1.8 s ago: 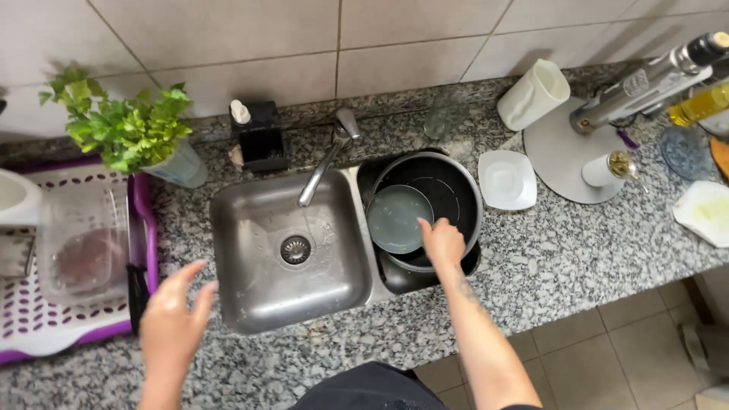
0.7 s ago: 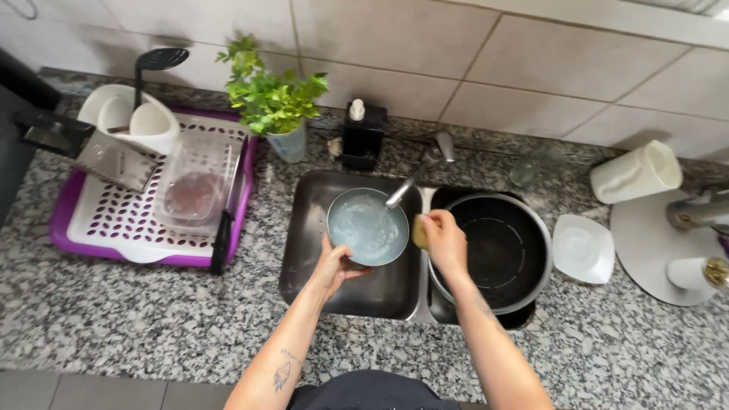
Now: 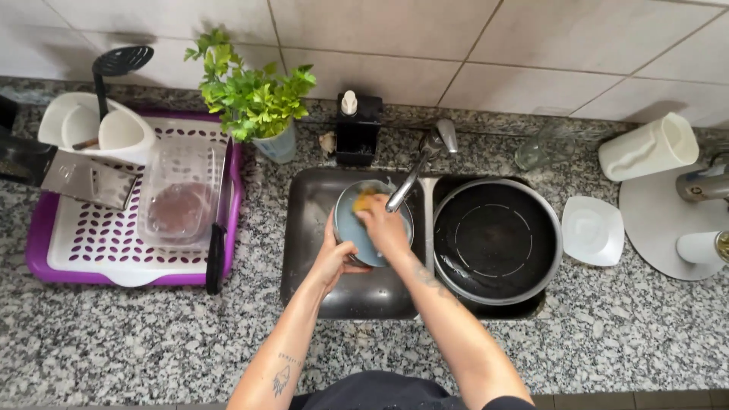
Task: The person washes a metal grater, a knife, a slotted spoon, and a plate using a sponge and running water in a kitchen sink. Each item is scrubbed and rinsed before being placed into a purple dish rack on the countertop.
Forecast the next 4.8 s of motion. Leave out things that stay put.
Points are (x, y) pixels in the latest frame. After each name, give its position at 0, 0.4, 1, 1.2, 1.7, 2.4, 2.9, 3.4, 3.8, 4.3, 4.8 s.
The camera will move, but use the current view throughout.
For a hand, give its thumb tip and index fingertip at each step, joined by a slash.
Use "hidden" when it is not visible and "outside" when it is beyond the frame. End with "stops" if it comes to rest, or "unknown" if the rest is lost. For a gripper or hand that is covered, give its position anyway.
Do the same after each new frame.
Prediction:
blue-gray bowl: (371, 223) (364, 227) (362, 225) (356, 230) (353, 229) (370, 240) (381, 236) (384, 234) (362, 242) (348, 236) (372, 262)
yellow sponge: (364, 203) (366, 218) (348, 243) (375, 239) (376, 221) (362, 211) (360, 210) (358, 208) (382, 225) (355, 253) (341, 214)
left hand: (357, 250)/(333, 210) (351, 255)/(326, 213) (346, 252)/(320, 208) (343, 257)/(319, 207) (337, 247)/(314, 204) (343, 234)/(330, 216) (349, 232)/(337, 211) (355, 230)/(342, 209) (335, 230)/(327, 208) (316, 222)/(311, 201) (346, 226)/(342, 221)
right hand: (358, 212)/(364, 204) (364, 226)/(364, 215) (345, 255)/(339, 240) (385, 242)/(376, 236) (381, 223)/(381, 222) (358, 215)/(361, 207) (360, 222)/(359, 197) (358, 221)/(355, 202) (401, 230)/(387, 226) (360, 259)/(353, 259) (348, 232)/(340, 210)

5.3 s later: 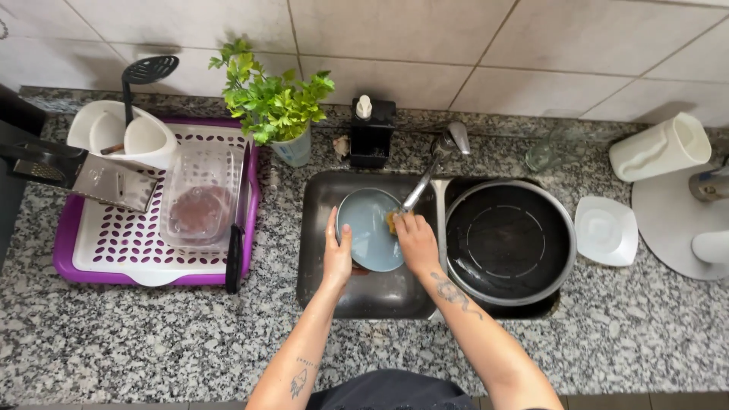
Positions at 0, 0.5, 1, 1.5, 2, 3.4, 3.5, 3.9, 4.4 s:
blue-gray bowl: (372, 230) (378, 227) (374, 224) (384, 245) (368, 230) (382, 232) (377, 233) (375, 237) (384, 236)
yellow sponge: (393, 222) (374, 234) (376, 220) (377, 206) hidden hidden hidden hidden hidden
left hand: (347, 223)/(335, 206) (340, 221)/(334, 205) (336, 217)/(333, 200) (361, 220)/(358, 205) (354, 212)/(340, 208) (342, 219)/(356, 229) (338, 219)/(353, 228) (361, 216)/(369, 239) (379, 208)/(376, 236)
right hand: (397, 227)/(398, 218) (381, 241)/(375, 235) (352, 254)/(356, 257) (381, 217)/(375, 215) (357, 264)/(361, 249) (366, 229)/(376, 231) (373, 239)/(387, 247) (378, 211)/(378, 213) (385, 205)/(391, 222)

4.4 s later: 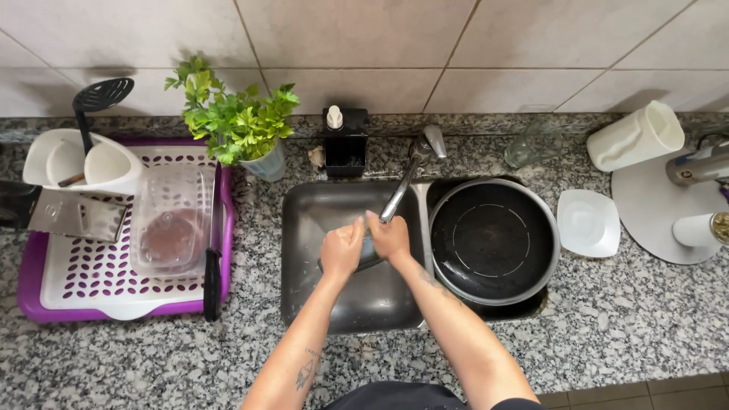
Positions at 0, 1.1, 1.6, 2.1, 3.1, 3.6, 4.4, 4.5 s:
blue-gray bowl: (367, 249) (378, 243) (376, 243) (373, 243) (377, 243) (371, 241) (382, 243) (380, 244)
left hand: (359, 222)/(358, 250) (375, 211)/(371, 235) (376, 213)/(371, 236) (356, 208)/(355, 234) (358, 206)/(361, 229) (359, 204)/(364, 232) (367, 206)/(367, 231) (381, 209)/(378, 234)
right hand: (366, 217)/(374, 234) (388, 223)/(389, 234) (384, 224)/(385, 238) (395, 214)/(389, 230) (405, 211)/(397, 232) (382, 220)/(382, 234) (406, 209)/(398, 231) (389, 220)/(387, 237)

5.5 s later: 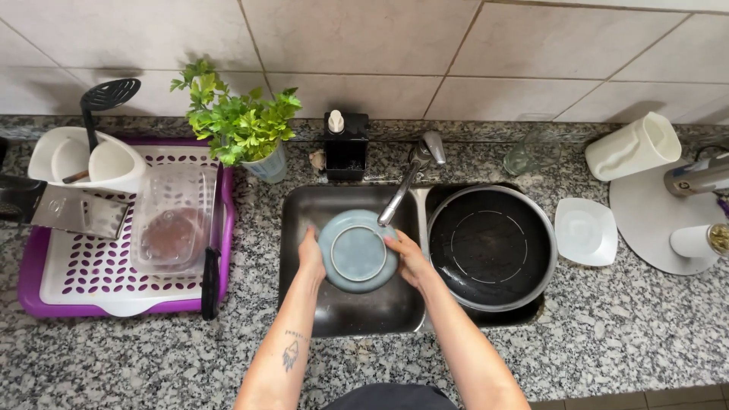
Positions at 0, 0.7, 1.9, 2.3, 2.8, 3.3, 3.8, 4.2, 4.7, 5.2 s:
blue-gray bowl: (358, 251) (373, 239) (363, 251) (352, 240) (359, 242) (386, 243) (348, 252) (382, 265) (373, 239) (346, 262)
left hand: (315, 223)/(320, 229) (355, 219)/(340, 202) (353, 247)/(352, 228) (390, 296)/(389, 254) (379, 241)/(367, 211) (357, 258)/(328, 229) (326, 267)/(314, 217) (359, 261)/(353, 254) (347, 249)/(342, 237) (315, 291)/(328, 254)
right hand: (380, 236)/(382, 229) (387, 244)/(394, 224) (400, 232)/(388, 230) (383, 222)/(379, 228) (396, 229)/(388, 232) (420, 238)/(413, 236) (363, 235)/(367, 238) (405, 234)/(399, 222) (406, 223)/(407, 208) (392, 238)/(375, 253)

